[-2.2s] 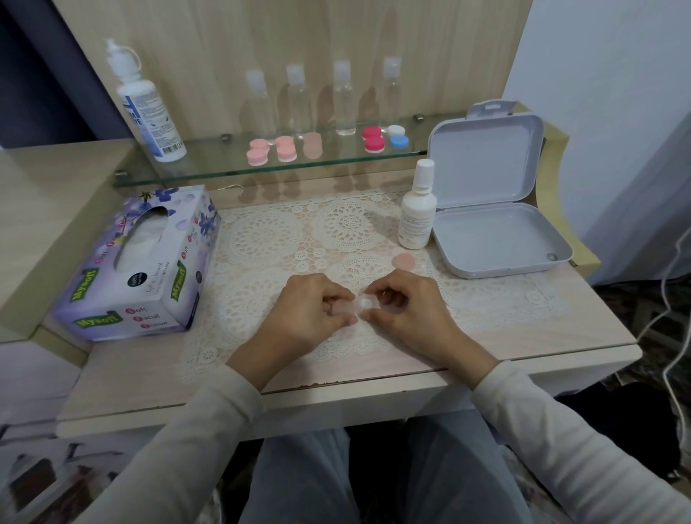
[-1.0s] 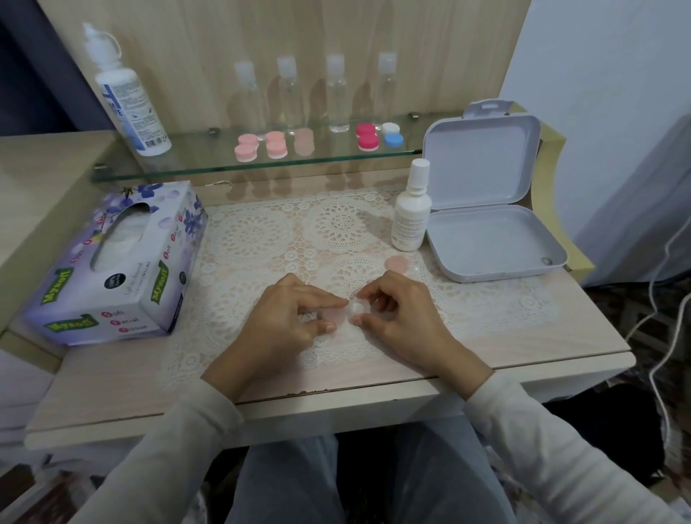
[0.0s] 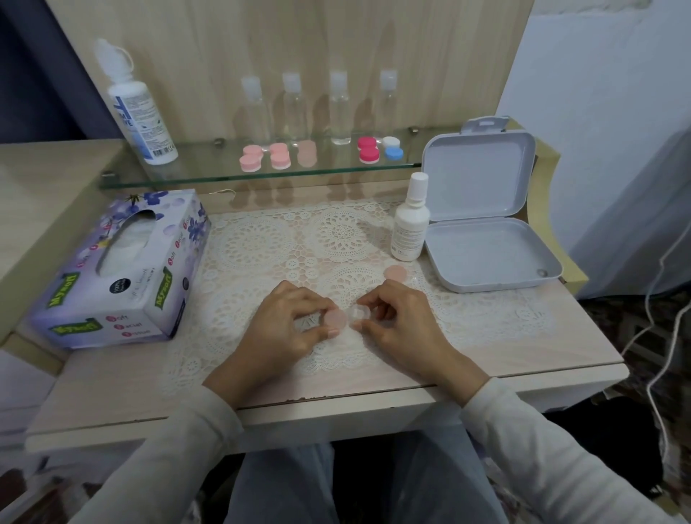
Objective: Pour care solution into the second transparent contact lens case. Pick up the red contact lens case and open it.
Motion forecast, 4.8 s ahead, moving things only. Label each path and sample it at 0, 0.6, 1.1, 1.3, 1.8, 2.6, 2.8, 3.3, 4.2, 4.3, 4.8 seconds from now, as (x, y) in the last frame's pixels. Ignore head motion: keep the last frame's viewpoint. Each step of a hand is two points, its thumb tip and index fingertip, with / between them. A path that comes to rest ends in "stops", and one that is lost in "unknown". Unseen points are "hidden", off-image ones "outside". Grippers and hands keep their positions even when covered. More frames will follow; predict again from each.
transparent contact lens case: (348, 317) (345, 317) (343, 314) (342, 314) (341, 317) (343, 317) (341, 316) (343, 320) (323, 177) (323, 158) (346, 143)
pale pink lens case cap: (395, 273) (376, 292) (358, 308) (356, 311) (353, 317) (356, 316) (355, 314) (354, 312) (328, 172) (327, 155) (346, 142)
left hand: (343, 328)/(343, 309) (346, 329)/(340, 295) (342, 324)/(341, 302) (340, 323)/(341, 302) (338, 322)/(340, 300) (338, 323)/(340, 301) (341, 323)/(340, 303) (344, 327)/(347, 305) (328, 183)/(315, 179) (328, 166)/(315, 165) (345, 152)/(326, 157)
right hand: (350, 320)/(356, 306) (396, 274)/(385, 269) (360, 298)/(340, 294) (358, 303)/(345, 305) (353, 305)/(371, 310) (356, 302)/(365, 307) (354, 305)/(372, 306) (353, 314)/(355, 301) (372, 328)/(380, 292) (372, 328)/(381, 298) (373, 326)/(383, 299)

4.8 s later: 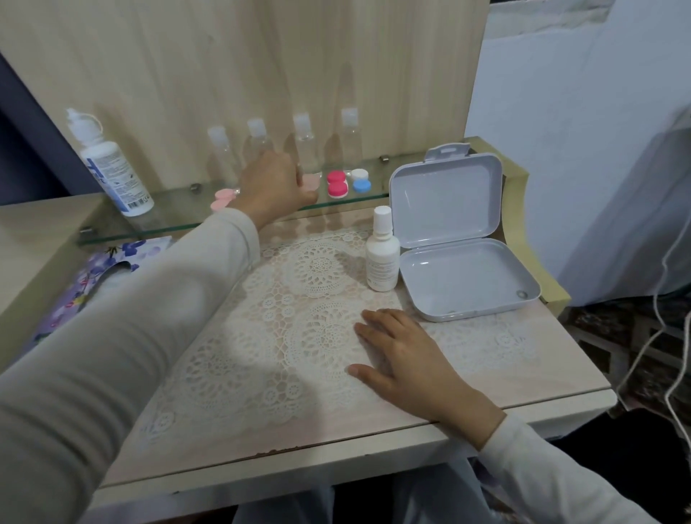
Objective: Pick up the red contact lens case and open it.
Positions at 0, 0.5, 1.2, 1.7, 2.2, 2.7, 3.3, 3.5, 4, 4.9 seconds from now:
white base of red contact lens case: (337, 185) (337, 185) (337, 185) (328, 211) (308, 346) (316, 347) (309, 357) stops
red lens case cap: (336, 176) (336, 176) (333, 178) (324, 204) (301, 338) (297, 348) (286, 361) (286, 364) (279, 370) (242, 385)
red lens case cap: (338, 188) (338, 188) (339, 187) (330, 213) (310, 354) (330, 349) (323, 355) stops
left hand: (312, 189)/(294, 195) (325, 186)/(297, 192) (346, 186)/(347, 175) (343, 222)/(341, 203) (326, 350)/(318, 320) (302, 349)/(310, 325) (315, 367)/(297, 344) (314, 379)/(305, 339) (309, 375)/(306, 352) (292, 382)/(288, 346)
right hand: (348, 364)/(361, 333) (348, 363)/(360, 331) (349, 364)/(360, 334) (350, 365)/(359, 332) (346, 366)/(354, 325) (307, 358)/(315, 337) (316, 366)/(312, 349) stops

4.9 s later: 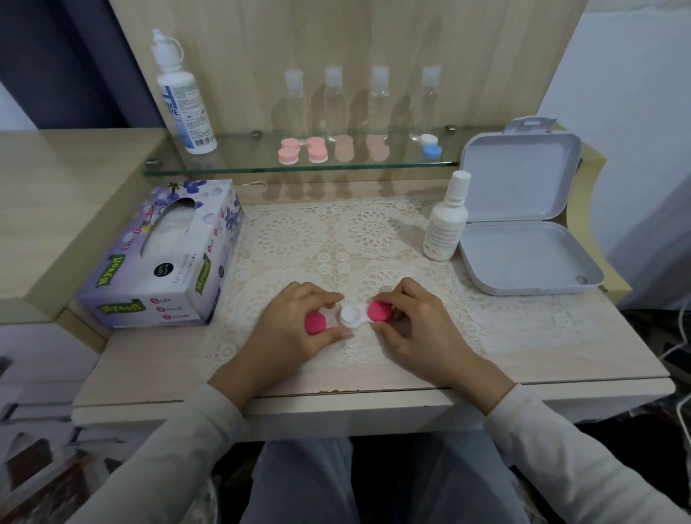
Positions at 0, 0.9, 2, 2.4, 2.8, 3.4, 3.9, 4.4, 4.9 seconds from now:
white base of red contact lens case: (364, 314) (367, 312) (368, 313) (368, 313) (368, 312) (458, 278) (540, 246) (532, 238) (528, 232)
red lens case cap: (379, 311) (383, 310) (396, 301) (409, 313) stops
left hand: (357, 330)/(346, 299) (362, 323)/(362, 306) (364, 325)/(363, 305) (363, 325)/(362, 305) (366, 325)/(361, 301) (369, 316)/(364, 290) (438, 325)/(425, 280) (431, 326)/(423, 286) (431, 326)/(423, 286)
right hand: (373, 322)/(368, 303) (366, 312)/(386, 301) (385, 307)/(387, 291) (385, 326)/(388, 299) (374, 322)/(376, 302) (468, 288)/(474, 275) (546, 256)/(559, 247) (545, 248)/(543, 228) (548, 244)/(532, 225)

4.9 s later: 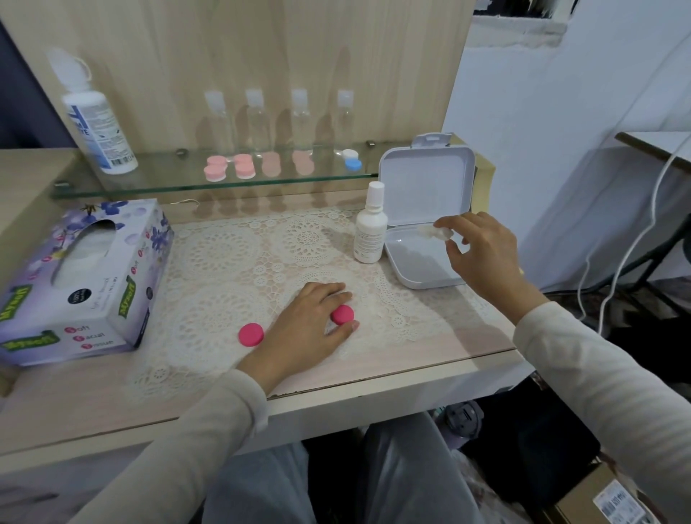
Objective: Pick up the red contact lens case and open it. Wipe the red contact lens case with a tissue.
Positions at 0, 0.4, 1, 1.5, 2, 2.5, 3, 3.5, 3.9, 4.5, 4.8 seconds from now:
white base of red contact lens case: (437, 231) (437, 235) (401, 240) (287, 306) stops
white tissue: hidden hidden hidden hidden hidden (76, 243) (76, 243) (88, 242) (67, 226) (215, 271) (225, 285)
left hand: (360, 322)/(355, 287) (360, 322)/(355, 287) (335, 299)/(331, 273) (227, 316)/(222, 299) (227, 310)/(223, 286) (97, 236)/(104, 235) (91, 253)/(97, 244) (86, 251)/(91, 263) (46, 198)/(50, 197) (234, 264)/(234, 255) (245, 273)/(246, 270)
right hand: (455, 240)/(440, 225) (458, 242)/(441, 228) (401, 248)/(411, 244) (297, 303)/(301, 305) (292, 332)/(302, 297) (292, 333)/(302, 297) (287, 332)/(300, 297) (291, 331)/(301, 295) (289, 334)/(299, 295) (256, 268)/(267, 239) (262, 280)/(275, 279)

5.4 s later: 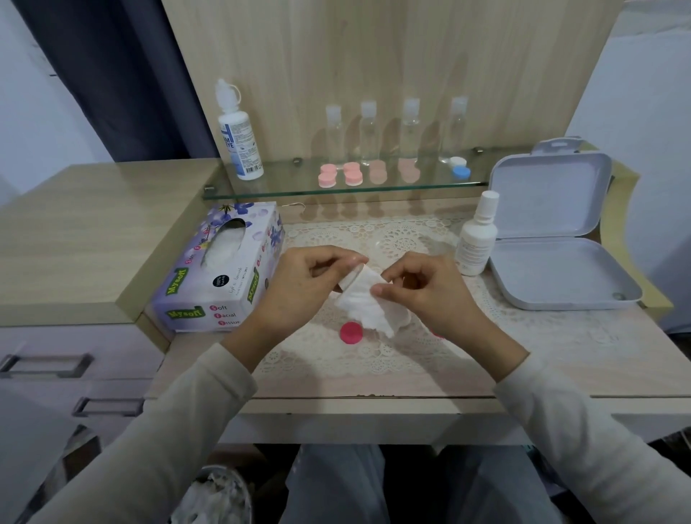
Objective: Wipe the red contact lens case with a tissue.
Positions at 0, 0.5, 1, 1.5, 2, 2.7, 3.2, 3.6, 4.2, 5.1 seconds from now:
white base of red contact lens case: (384, 316) (382, 316) (399, 318) stops
white tissue: (370, 301) (334, 309) (369, 326) (373, 312) (380, 321) (378, 321) (381, 321) (385, 321) (381, 320) (403, 327)
left hand: (361, 261)/(370, 254) (346, 290)/(345, 287) (380, 314)/(375, 294) (383, 328)/(382, 321) (377, 325)/(375, 322) (378, 325)/(378, 323) (378, 324)/(377, 323) (378, 322)/(377, 323) (377, 326)/(375, 321) (392, 314)/(396, 307)
right hand: (369, 289)/(378, 289) (384, 320)/(391, 287) (397, 325)/(390, 304) (400, 329)/(396, 311) (400, 328)/(394, 311) (401, 330)/(396, 309) (401, 331)/(395, 313) (399, 333)/(395, 312) (398, 331)/(394, 311) (410, 310)/(413, 315)

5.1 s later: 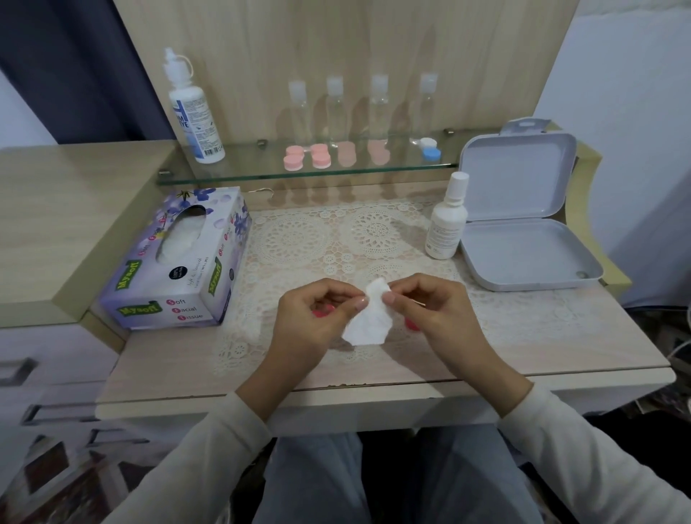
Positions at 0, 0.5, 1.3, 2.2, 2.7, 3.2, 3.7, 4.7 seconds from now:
white tissue: (369, 314) (409, 301) (418, 296) (389, 312) (388, 315) (391, 318) (390, 315) (379, 309)
left hand: (362, 301)/(365, 294) (372, 317)/(354, 294) (370, 321)/(362, 299) (372, 324)/(362, 310) (367, 322)/(357, 307) (367, 323)/(357, 308) stops
right hand: (380, 296)/(383, 301) (414, 283)/(421, 286) (412, 293)/(411, 282) (381, 315)/(388, 320) (384, 318)/(385, 318) (385, 321)/(387, 321) (383, 323)/(385, 315) (374, 317)/(371, 310)

